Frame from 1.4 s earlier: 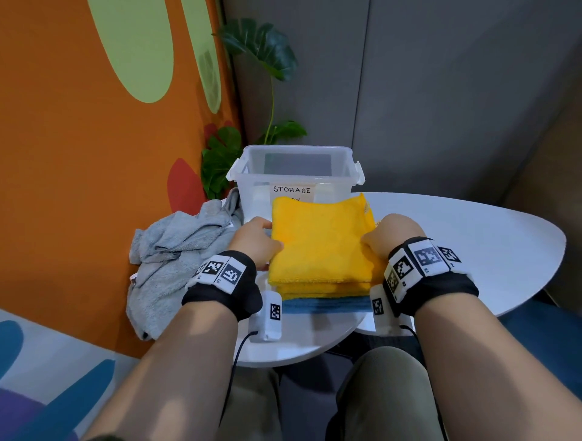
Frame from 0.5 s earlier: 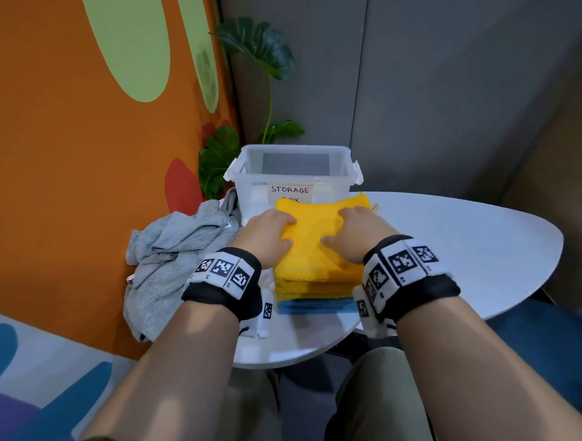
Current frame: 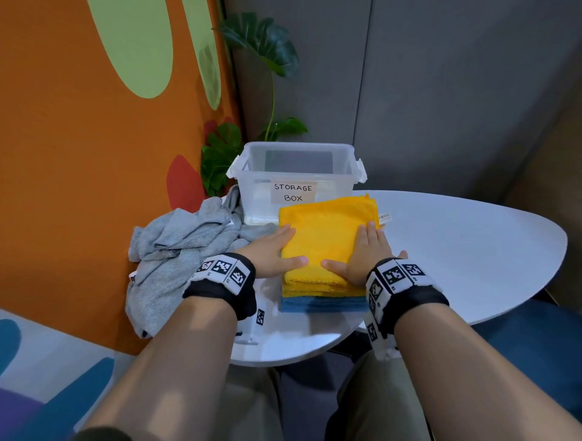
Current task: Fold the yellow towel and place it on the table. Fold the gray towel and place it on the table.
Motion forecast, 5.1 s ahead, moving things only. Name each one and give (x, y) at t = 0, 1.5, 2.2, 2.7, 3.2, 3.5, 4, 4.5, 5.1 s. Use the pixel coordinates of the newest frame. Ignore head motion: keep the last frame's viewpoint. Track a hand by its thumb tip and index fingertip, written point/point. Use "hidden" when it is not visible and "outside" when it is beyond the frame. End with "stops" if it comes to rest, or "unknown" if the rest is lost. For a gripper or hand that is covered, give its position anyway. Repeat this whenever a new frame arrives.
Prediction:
gray towel: (180, 233) (168, 236) (187, 227) (194, 210) (201, 219) (212, 225) (206, 225) (194, 231) (197, 218)
left hand: (306, 260)/(294, 227) (200, 253)/(190, 250) (197, 195)/(204, 199) (174, 211)/(187, 203) (162, 206)/(170, 204) (181, 213)/(194, 204) (188, 205)/(198, 191) (188, 202)/(185, 197) (198, 173)/(209, 166)
right hand: (322, 261)/(363, 224) (233, 238)/(254, 229) (211, 219)/(214, 210) (267, 161)/(253, 162) (276, 156)/(278, 172) (257, 178)/(262, 199) (260, 207)/(239, 207) (210, 224)/(217, 226) (226, 211)/(229, 212)

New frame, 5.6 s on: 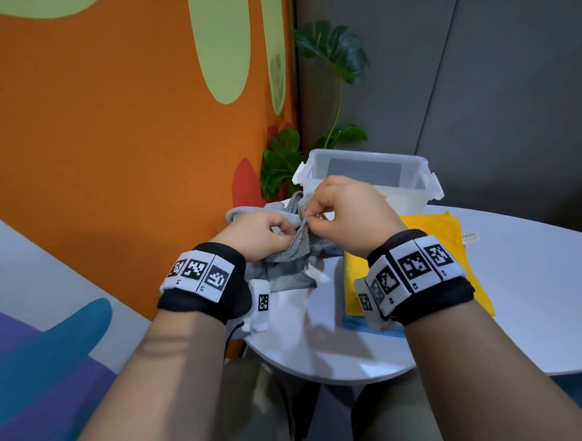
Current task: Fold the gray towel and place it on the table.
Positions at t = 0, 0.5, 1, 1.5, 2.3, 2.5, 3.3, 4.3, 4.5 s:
gray towel: (291, 232) (277, 226) (275, 144) (272, 125) (294, 229) (297, 228) (294, 196) (283, 170) (279, 153)
left hand: (289, 237)/(294, 237) (235, 202)/(236, 207) (200, 80)/(223, 80) outside/(180, 21) (294, 166)/(286, 147) (296, 167)/(291, 166) (288, 93)/(294, 92) outside outside
right hand: (311, 216)/(308, 218) (316, 222)/(317, 225) (336, 101)/(335, 111) (351, 37)/(356, 46) (300, 161)/(298, 156) (298, 165)/(294, 154) (308, 154)/(307, 152) (323, 171)/(347, 189) (347, 171)/(359, 178)

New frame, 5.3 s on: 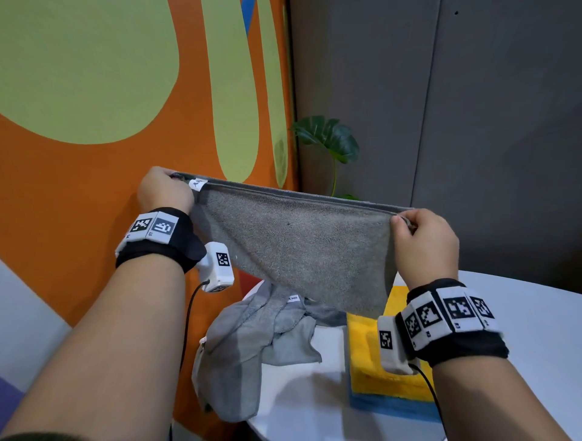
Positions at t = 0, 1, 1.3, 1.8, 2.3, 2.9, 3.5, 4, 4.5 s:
gray towel: (296, 246) (305, 241) (305, 262) (307, 296) (312, 307) (311, 310) (307, 288) (310, 274) (323, 276)
left hand: (168, 181)/(178, 180) (196, 193)/(197, 197) (197, 204)/(197, 210) (224, 231)/(227, 240) (298, 245)/(293, 255) (292, 264)/(308, 256) (267, 280)/(260, 277) (261, 261)/(261, 258) (268, 248)/(267, 245)
right hand: (400, 214)/(397, 218) (432, 201)/(433, 206) (431, 210)/(431, 215) (391, 230)/(390, 238) (316, 247)/(323, 260) (301, 260)/(306, 250) (341, 246)/(336, 244) (357, 260)/(343, 222) (377, 248)/(384, 238)

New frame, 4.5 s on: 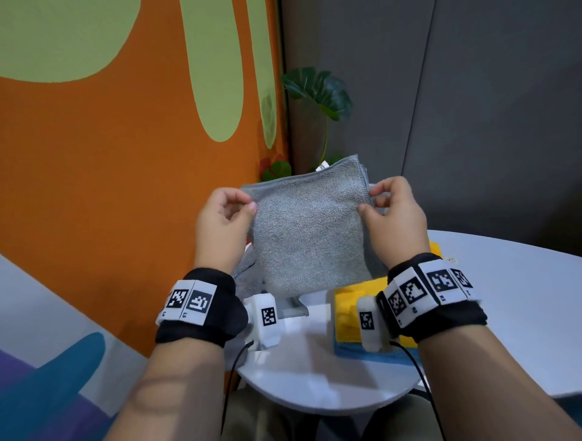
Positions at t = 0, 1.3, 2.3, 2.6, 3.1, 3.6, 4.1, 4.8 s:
gray towel: (309, 232) (402, 278) (408, 283) (408, 281) (397, 280) stops
left hand: (251, 204)/(248, 200) (349, 277)/(357, 264) (357, 288)/(355, 257) (361, 294)/(353, 258) (348, 323)/(348, 269) (346, 323)/(343, 272) (261, 307)/(248, 287) (233, 301)/(227, 293)
right hand: (365, 201)/(372, 191) (435, 276)/(455, 269) (452, 286)/(464, 294) (462, 287)/(467, 287) (358, 311)/(400, 270) (354, 312)/(397, 269) (310, 275)/(333, 252) (279, 293)/(284, 281)

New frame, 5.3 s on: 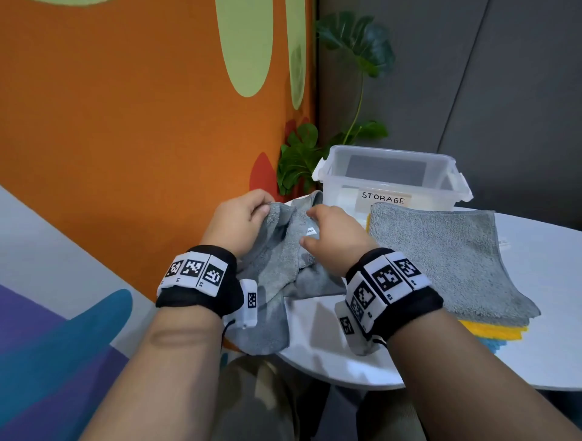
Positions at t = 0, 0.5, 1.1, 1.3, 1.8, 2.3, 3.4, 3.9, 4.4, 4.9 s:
gray towel: (277, 255) (279, 227) (303, 219) (304, 220) (318, 241) (323, 243) (302, 178) (310, 210) stops
left hand: (267, 204)/(275, 210) (267, 142)/(282, 145) (216, 131)/(226, 131) (222, 137)/(219, 144) (302, 168)/(313, 165) (319, 179)/(325, 176) (234, 58)/(247, 45) (276, 124)/(288, 109) (301, 149)/(309, 132) (317, 161)/(308, 126)
right hand: (301, 234)/(307, 207) (297, 194)/(307, 192) (400, 139)/(393, 141) (395, 140)/(390, 146) (360, 163)/(366, 148) (360, 172)/(352, 160) (396, 66)/(374, 63) (327, 139)/(331, 121) (326, 164)/(322, 162) (320, 161)/(310, 167)

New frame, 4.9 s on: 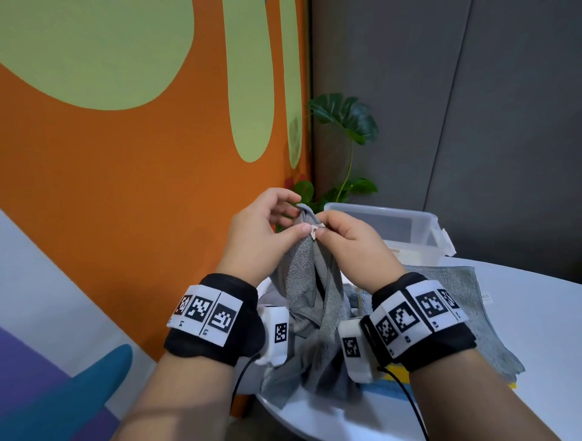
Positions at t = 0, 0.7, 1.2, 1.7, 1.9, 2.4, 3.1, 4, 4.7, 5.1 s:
gray towel: (307, 277) (312, 277) (306, 275) (307, 225) (302, 199) (310, 172) (291, 195) (307, 211) (305, 209) (298, 200)
gray towel: (233, 348) (233, 348) (233, 348) (233, 348) (233, 348) (283, 333) (287, 339) (278, 362) stops
left hand: (311, 228)/(303, 200) (308, 229)/(303, 217) (303, 220)/(295, 216) (298, 144)/(291, 136) (303, 114)/(296, 107) (322, 77)/(316, 70) (284, 66)/(280, 63) (318, 99)/(313, 88) (290, 94)/(288, 88) (287, 56)/(281, 47)
right hand: (314, 227)/(305, 232) (320, 221)/(304, 222) (311, 223)/(302, 221) (344, 229)/(330, 226) (326, 219)/(325, 214) (302, 237)/(324, 216) (321, 290)/(323, 281) (315, 220)/(322, 225) (329, 236)/(332, 235) (309, 271)/(316, 266)

